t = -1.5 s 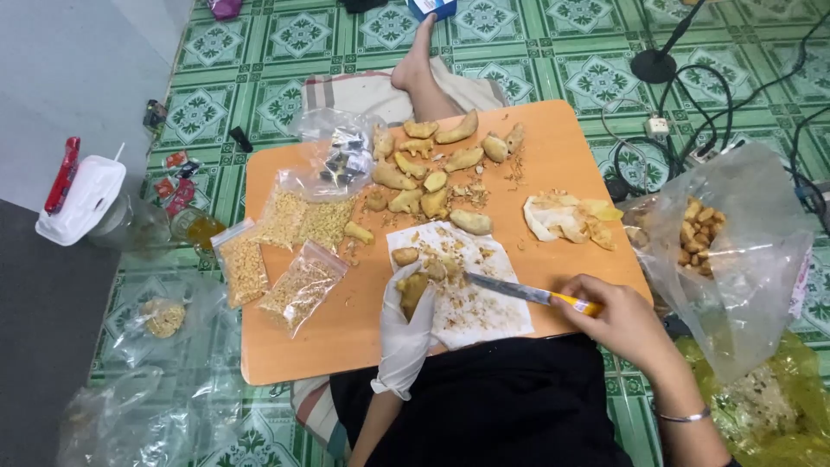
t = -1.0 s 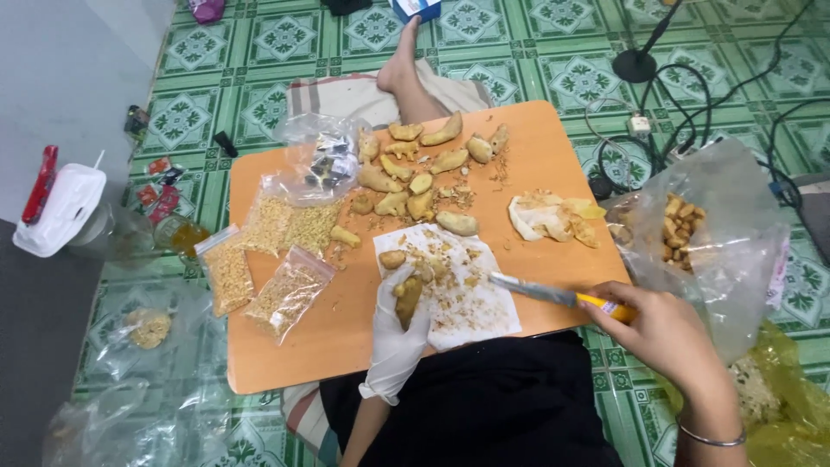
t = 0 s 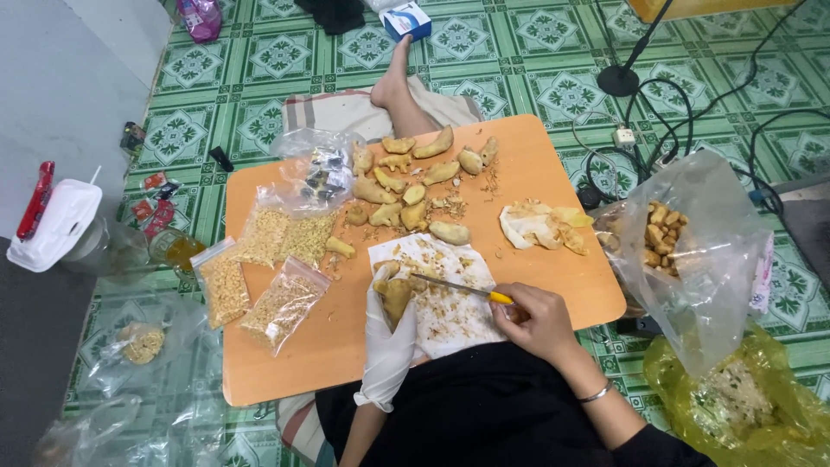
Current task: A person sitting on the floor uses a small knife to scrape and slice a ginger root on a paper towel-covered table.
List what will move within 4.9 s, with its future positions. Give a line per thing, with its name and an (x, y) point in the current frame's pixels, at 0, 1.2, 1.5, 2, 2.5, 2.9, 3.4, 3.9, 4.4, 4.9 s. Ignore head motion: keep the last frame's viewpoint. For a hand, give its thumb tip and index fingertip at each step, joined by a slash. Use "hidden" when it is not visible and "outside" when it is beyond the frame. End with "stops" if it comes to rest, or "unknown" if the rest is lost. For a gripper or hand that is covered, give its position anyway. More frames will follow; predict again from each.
small knife with yellow handle: (472, 291) (473, 304) (480, 290) (469, 306) (465, 280) (468, 311) (465, 316) (470, 327) stops
knobby ginger root: (396, 297) (406, 298) (398, 296) (391, 289) (390, 292) (393, 306) (399, 314) (410, 318) (415, 321) (418, 322)
left hand: (413, 309)/(394, 268) (431, 312)/(408, 274) (454, 316)/(395, 267) (413, 305)/(373, 271) (414, 303)/(373, 272) (432, 313)/(395, 272) (434, 329)/(409, 291) (445, 346)/(422, 311) (454, 341)/(432, 326) (447, 349)/(427, 311)
right hand: (495, 307)/(496, 294) (491, 307)/(491, 299) (493, 300)/(493, 289) (484, 312)/(485, 304) (487, 298)/(487, 287) (487, 314)/(489, 302) (489, 319)/(487, 304) (486, 329)/(496, 313) (483, 329)/(497, 315) (491, 326)/(506, 312)

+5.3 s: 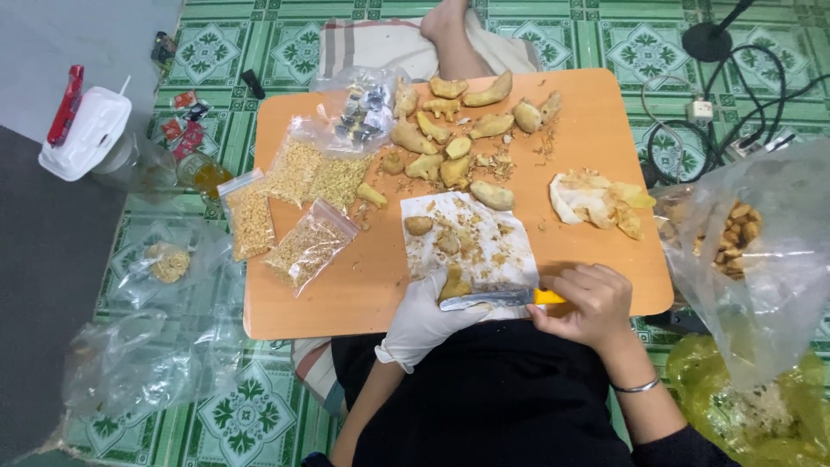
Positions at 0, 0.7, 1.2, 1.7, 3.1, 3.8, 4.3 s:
small knife with yellow handle: (510, 298) (507, 298) (510, 290) (516, 294) (519, 282) (482, 274) (486, 290)
knobby ginger root: (454, 285) (451, 292) (443, 291) (440, 277) (428, 268) (429, 273) (433, 276)
left hand: (483, 316)/(463, 287) (482, 310)/(463, 290) (478, 303)/(455, 287) (458, 291)/(445, 253) (454, 281)/(433, 239) (465, 299)/(435, 233) (462, 298)/(443, 255)
right hand: (527, 302)/(547, 288) (525, 302)/(546, 292) (526, 301)/(543, 290) (536, 303)/(543, 296) (541, 293)/(539, 293) (507, 291)/(501, 274) (505, 300)/(500, 284)

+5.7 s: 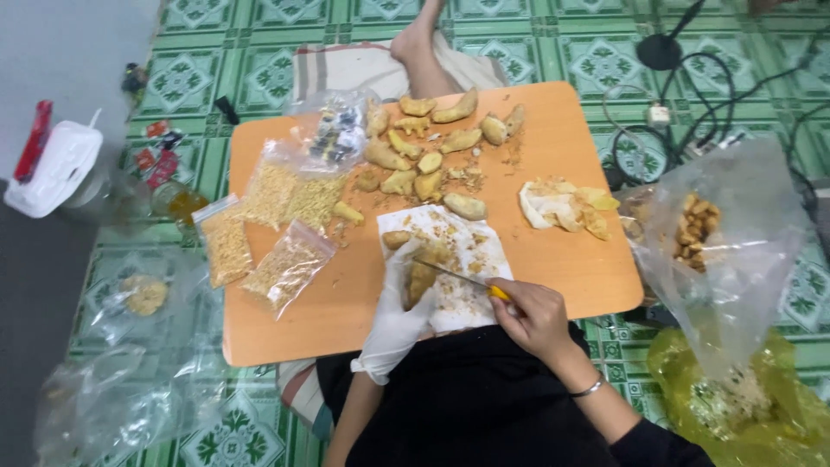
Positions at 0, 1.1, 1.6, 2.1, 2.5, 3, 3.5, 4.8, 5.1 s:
small knife with yellow handle: (472, 283) (496, 275) (493, 285) (494, 287) (496, 282) (496, 284) (493, 291) (494, 284) (491, 290)
left hand: (436, 292)/(415, 239) (433, 283)/(422, 241) (434, 287)/(417, 242) (433, 286)/(418, 242) (431, 287)/(420, 245) (433, 289)/(424, 247) (414, 273)/(429, 236) stops
right hand: (495, 298)/(491, 281) (516, 286)/(515, 281) (512, 294)/(515, 286) (512, 294)/(517, 288) (516, 290)/(517, 286) (515, 293)/(517, 287) (511, 297)/(516, 289) stops

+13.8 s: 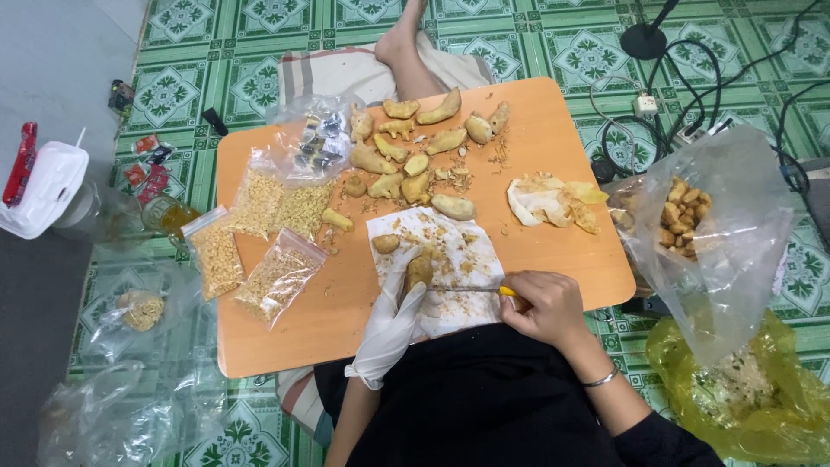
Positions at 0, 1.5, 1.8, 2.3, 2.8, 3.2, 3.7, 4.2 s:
left hand: (422, 287)/(416, 249) (410, 286)/(413, 251) (406, 289)/(418, 258) (401, 359)/(421, 255) (402, 284)/(415, 256) (407, 283)/(414, 252) stops

